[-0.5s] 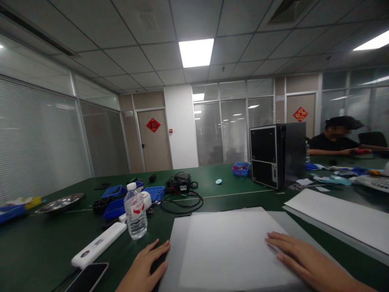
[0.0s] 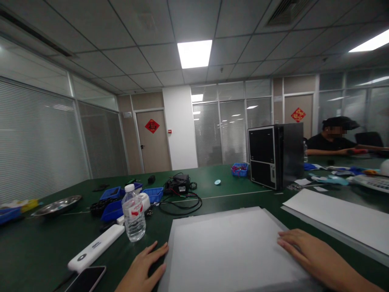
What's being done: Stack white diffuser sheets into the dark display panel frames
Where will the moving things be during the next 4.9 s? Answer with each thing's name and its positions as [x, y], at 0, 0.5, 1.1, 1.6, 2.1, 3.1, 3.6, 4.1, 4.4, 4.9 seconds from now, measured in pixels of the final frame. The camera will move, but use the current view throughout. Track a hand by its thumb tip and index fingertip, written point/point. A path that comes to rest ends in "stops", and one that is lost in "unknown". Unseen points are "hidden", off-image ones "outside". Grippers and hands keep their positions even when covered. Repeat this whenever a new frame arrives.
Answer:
opaque white sheet: [342, 219] [342, 219] [342, 219] outside [283, 241] [231, 246] [233, 250] stops
translucent diffuser sheet: hidden hidden hidden hidden [373, 231] [373, 231] [373, 231] [355, 240] [350, 240] [332, 239]
left hand: [164, 265]/[169, 248] [164, 266]/[169, 248] [167, 260]/[171, 245] [169, 269]/[173, 248] [166, 271]/[172, 248] [163, 270]/[169, 249] [168, 264]/[171, 254] [169, 279]/[175, 262] [170, 289]/[175, 263] unknown
right hand: [281, 243]/[278, 244] [282, 244]/[275, 235] [313, 226]/[305, 214] [334, 227]/[329, 227] [286, 275]/[275, 271] [287, 249]/[282, 246] [314, 228]/[310, 217] [322, 233]/[317, 231] [306, 234]/[309, 228] [299, 231]/[292, 219]

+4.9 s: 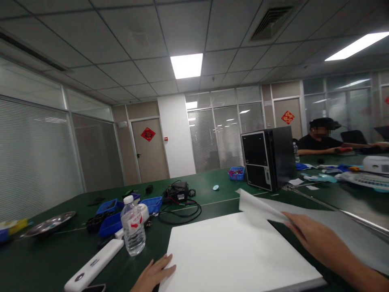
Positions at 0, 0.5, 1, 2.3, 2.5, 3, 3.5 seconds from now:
opaque white sheet: [232, 253] [232, 253] [232, 253] [232, 253] [232, 253] [230, 243] [230, 242]
translucent diffuser sheet: [310, 231] [262, 246] [241, 249] [231, 252] [230, 253] [230, 243] [230, 242]
right hand: [288, 228]/[282, 218] [284, 235]/[280, 232] [283, 233]/[279, 233] [276, 241]/[271, 235] [279, 237]/[280, 231] [291, 235]/[275, 217] [288, 231]/[281, 230]

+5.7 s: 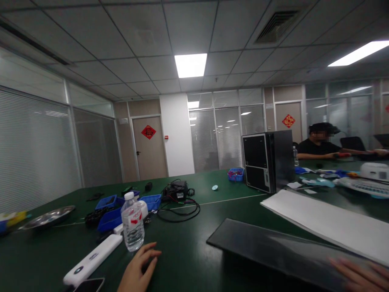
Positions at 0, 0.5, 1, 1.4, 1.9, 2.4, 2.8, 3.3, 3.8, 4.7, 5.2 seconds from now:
dark display panel: hidden [227, 249] [218, 242] [207, 218] [207, 218] [207, 218] [207, 218] [207, 218] [207, 218] [207, 218] hidden
opaque white sheet: [331, 223] [331, 223] [331, 223] [331, 223] [331, 223] [331, 223] [331, 223] [331, 223] [331, 223] [313, 221] [287, 222]
translucent diffuser sheet: [331, 223] [331, 223] [309, 224] [310, 230] [276, 230] [232, 246] [232, 248] [218, 249] [219, 251] [222, 255] [222, 255]
left hand: [156, 258]/[160, 256] [166, 274]/[173, 256] [172, 272]/[179, 257] [162, 272]/[170, 265] [156, 267]/[160, 253] [159, 267]/[163, 253] [158, 261]/[160, 247] [163, 280]/[164, 251] [158, 265]/[163, 251] [161, 267]/[165, 250] [158, 266]/[162, 249]

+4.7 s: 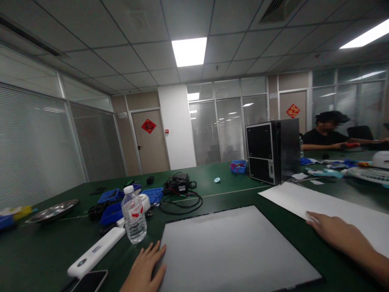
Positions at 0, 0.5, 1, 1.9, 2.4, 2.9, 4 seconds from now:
opaque white sheet: [331, 215] [305, 218] [256, 244] [229, 250] stops
translucent diffuser sheet: hidden [330, 210] [330, 210] [330, 210] [331, 222] [283, 233] [233, 247]
right hand: [311, 219]/[310, 215] [287, 226]/[285, 227] [276, 239]/[274, 239] [279, 245]/[266, 235] [307, 222]/[307, 218] [283, 232]/[274, 223] [275, 246]/[267, 242]

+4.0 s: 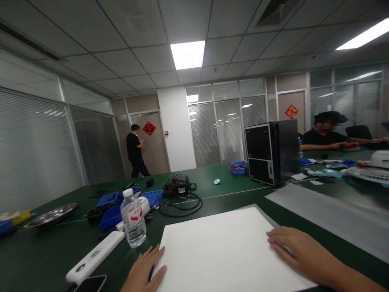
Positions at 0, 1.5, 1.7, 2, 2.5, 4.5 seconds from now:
opaque white sheet: [228, 251] [228, 251] [228, 251] [228, 251] [228, 251] [232, 241]
translucent diffuser sheet: [334, 221] [298, 231] [267, 246] [257, 245] [246, 249] [232, 241]
translucent diffuser sheet: [231, 250] [179, 256] [179, 256] [179, 256] hidden hidden
left hand: [161, 267]/[164, 249] [156, 269]/[160, 251] [157, 269]/[160, 251] [161, 265]/[162, 250] [160, 266]/[162, 251] [151, 267]/[163, 249]
right hand: [274, 248]/[267, 244] [282, 234]/[276, 232] [271, 268]/[265, 262] [278, 238]/[274, 238] [275, 256]/[264, 247] [286, 224]/[285, 225]

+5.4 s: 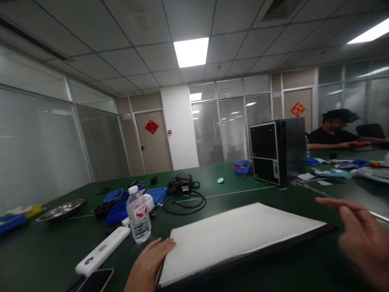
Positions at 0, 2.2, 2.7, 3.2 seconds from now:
dark display panel: [249, 260] hidden [241, 259] [241, 259]
opaque white sheet: [237, 238] outside stops
translucent diffuser sheet: [237, 238] outside [360, 229] [328, 234]

